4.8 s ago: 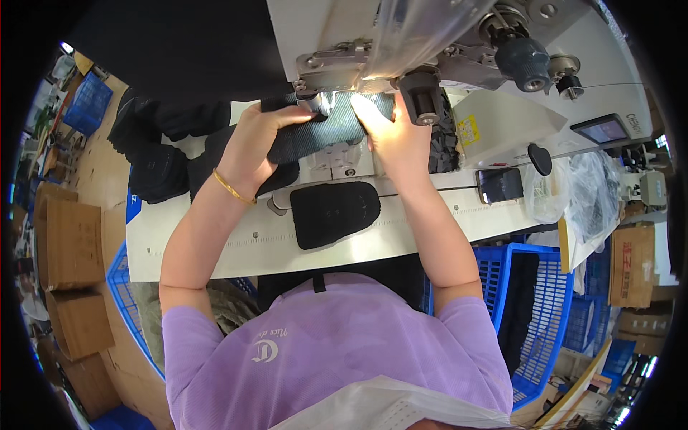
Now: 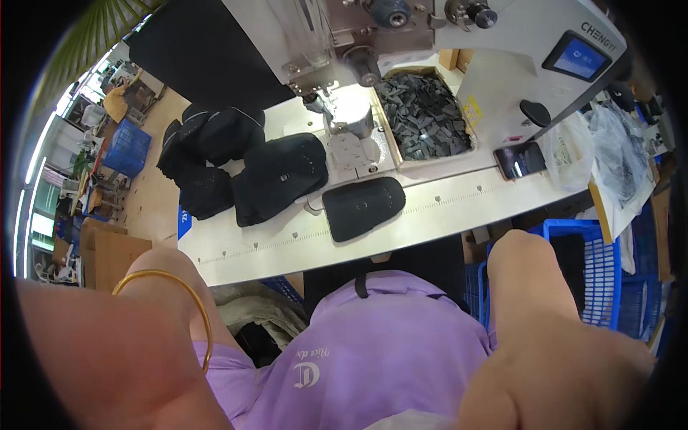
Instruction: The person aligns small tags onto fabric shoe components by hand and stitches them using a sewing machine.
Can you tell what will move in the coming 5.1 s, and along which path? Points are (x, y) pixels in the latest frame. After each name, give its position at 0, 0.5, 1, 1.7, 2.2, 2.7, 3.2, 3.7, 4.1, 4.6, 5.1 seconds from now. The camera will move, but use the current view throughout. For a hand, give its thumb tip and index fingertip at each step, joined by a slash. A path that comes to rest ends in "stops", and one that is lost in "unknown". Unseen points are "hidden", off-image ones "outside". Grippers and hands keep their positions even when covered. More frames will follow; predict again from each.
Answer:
black mesh shoe tongue piece: (362, 207) (362, 207) (362, 207) (362, 207) (362, 207) (367, 205) (367, 205) (358, 207) (355, 201) (353, 182) (344, 128)
small gray tag: hidden hidden hidden hidden hidden hidden hidden (368, 198) (358, 202) (348, 184) (331, 121)

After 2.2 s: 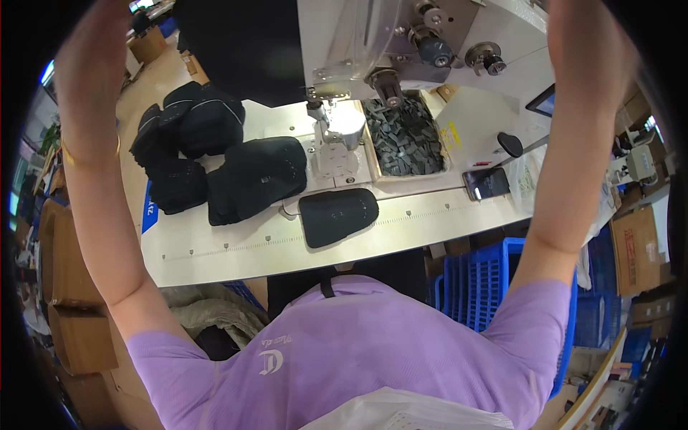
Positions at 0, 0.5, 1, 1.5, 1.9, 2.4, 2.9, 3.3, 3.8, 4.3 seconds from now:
black mesh shoe tongue piece: (338, 216) (343, 214) (343, 214) (333, 215) (332, 209) (337, 190) (335, 139) stops
small gray tag: hidden hidden hidden (344, 209) (336, 213) (332, 195) (322, 132) stops

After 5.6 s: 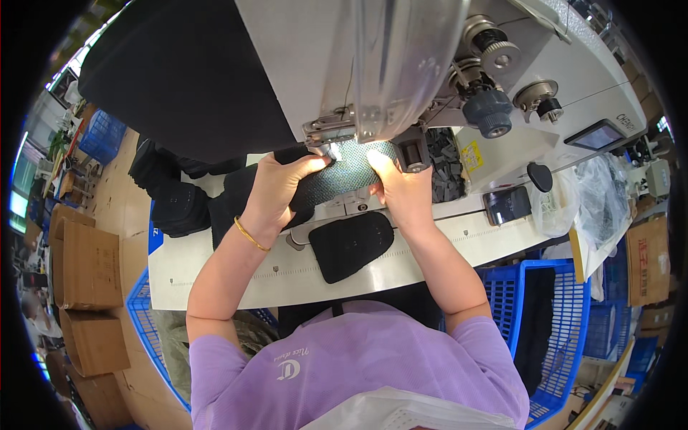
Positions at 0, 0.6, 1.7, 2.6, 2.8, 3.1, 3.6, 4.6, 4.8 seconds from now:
black mesh shoe tongue piece: (337, 173) (336, 173) (265, 192) stops
small gray tag: (331, 160) (329, 161) hidden (276, 202) (276, 202) (276, 202) (276, 202) (276, 202) hidden
small gray tag: hidden hidden hidden hidden hidden (429, 159) (341, 243) (340, 239) (339, 228)
left hand: (323, 159)/(321, 153) (317, 157)/(319, 152) (265, 205)/(254, 173) (342, 257)/(336, 231) (338, 249)/(333, 221) (331, 236)/(331, 230) (332, 238)/(334, 236) (330, 243)/(331, 226) (330, 229)/(330, 214)
right hand: (379, 160)/(370, 148) (376, 159)/(369, 141) (406, 184)/(413, 178) (411, 181)/(416, 179) (416, 173)/(423, 173) (433, 163)/(432, 157) (350, 242)/(347, 242) (375, 226)/(368, 219) (378, 216)/(371, 205)

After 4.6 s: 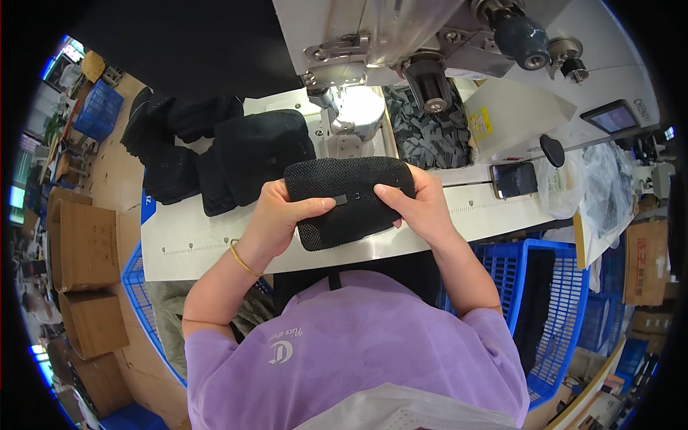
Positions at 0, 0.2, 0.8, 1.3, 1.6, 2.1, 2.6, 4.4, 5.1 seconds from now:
black mesh shoe tongue piece: (349, 199) (349, 186) (342, 123) (342, 124) (344, 123) (347, 157) (340, 135) (262, 152) (262, 152)
small gray tag: (340, 200) (339, 187) (332, 116) (331, 117) (329, 116) (340, 158) (338, 132) (265, 152) (265, 152)
left hand: (329, 203)/(330, 186) (329, 188)/(330, 173) (321, 113)/(325, 110) (319, 112)/(325, 110) (300, 111)/(308, 107) (335, 160)/(338, 146) (330, 133)/(328, 122) (327, 191)/(328, 169) (343, 215)/(345, 184)
right hand: (378, 187)/(371, 180) (382, 176)/(375, 164) (390, 104)/(384, 96) (392, 95)/(386, 93) (391, 97)/(387, 97) (383, 142)/(379, 125) (381, 131)/(376, 111) (418, 141)/(418, 135) (426, 125)/(426, 120)

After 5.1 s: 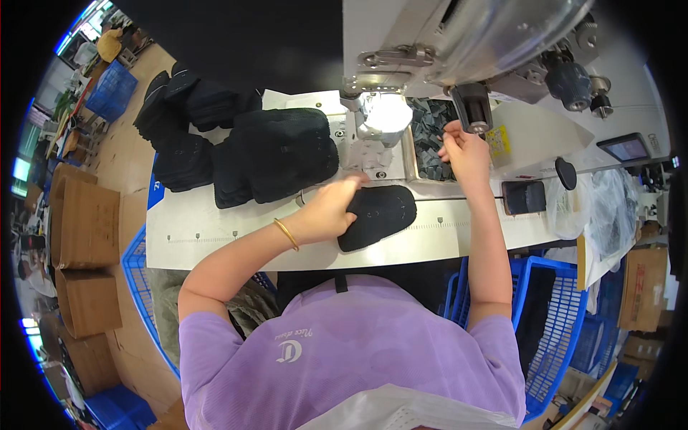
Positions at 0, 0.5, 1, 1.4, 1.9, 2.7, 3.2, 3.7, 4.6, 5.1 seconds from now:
black mesh shoe tongue piece: (376, 216) (375, 213) (358, 205) (370, 199) (378, 185) (375, 127) (370, 129) (377, 153) (367, 127) (366, 127)
small gray tag: hidden hidden (358, 208) (354, 199) (358, 185) (355, 119) (354, 120) (357, 150) (359, 118) (356, 119)
left hand: (355, 218)/(361, 188) (355, 207)/(355, 196) (355, 209)/(354, 206) (344, 198)/(348, 189) (346, 183)/(348, 173) (347, 115)/(350, 114) (311, 106)/(329, 104) (352, 151)/(356, 140) (354, 116)/(350, 107) (346, 117)/(347, 110)
right hand: (444, 136)/(445, 131) (433, 150)/(433, 150) (365, 209)/(366, 204) (398, 195)/(392, 182) (409, 179)/(403, 161) (413, 111)/(413, 102) (420, 106)/(411, 103) (415, 138)/(406, 121) (413, 114)/(410, 99) (410, 118)/(409, 103)

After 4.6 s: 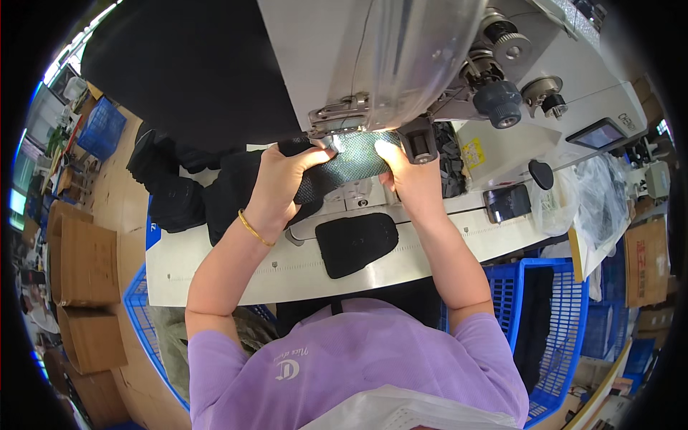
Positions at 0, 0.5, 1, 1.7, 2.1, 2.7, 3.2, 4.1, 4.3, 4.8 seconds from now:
black mesh shoe tongue piece: (340, 162) (340, 162) (337, 162) (235, 180) stops
black mesh shoe tongue piece: (356, 243) (356, 243) (356, 243) (356, 243) (357, 243) (353, 240) (346, 234) (338, 169) stops
small gray tag: (334, 152) (332, 153) (328, 153) (297, 182) (281, 197) (281, 197) (281, 197) hidden hidden hidden
small gray tag: hidden hidden hidden hidden hidden (353, 244) (346, 241) (334, 155) stops
left hand: (328, 152)/(324, 144) (321, 154)/(321, 148) (292, 135)/(304, 132) (291, 197)/(290, 185) (347, 248)/(339, 224) (343, 235)/(336, 208) (335, 246)/(336, 232) (322, 156)/(325, 147) (320, 154)/(324, 147) (321, 149)/(328, 147)
right hand: (383, 143)/(379, 129) (380, 147)/(378, 133) (381, 148)/(377, 130) (419, 171)/(421, 165) (421, 160)/(422, 156) (362, 240)/(361, 242) (388, 217)/(398, 196) (378, 134)/(378, 130) (379, 131)/(379, 129) (385, 131)/(381, 134)

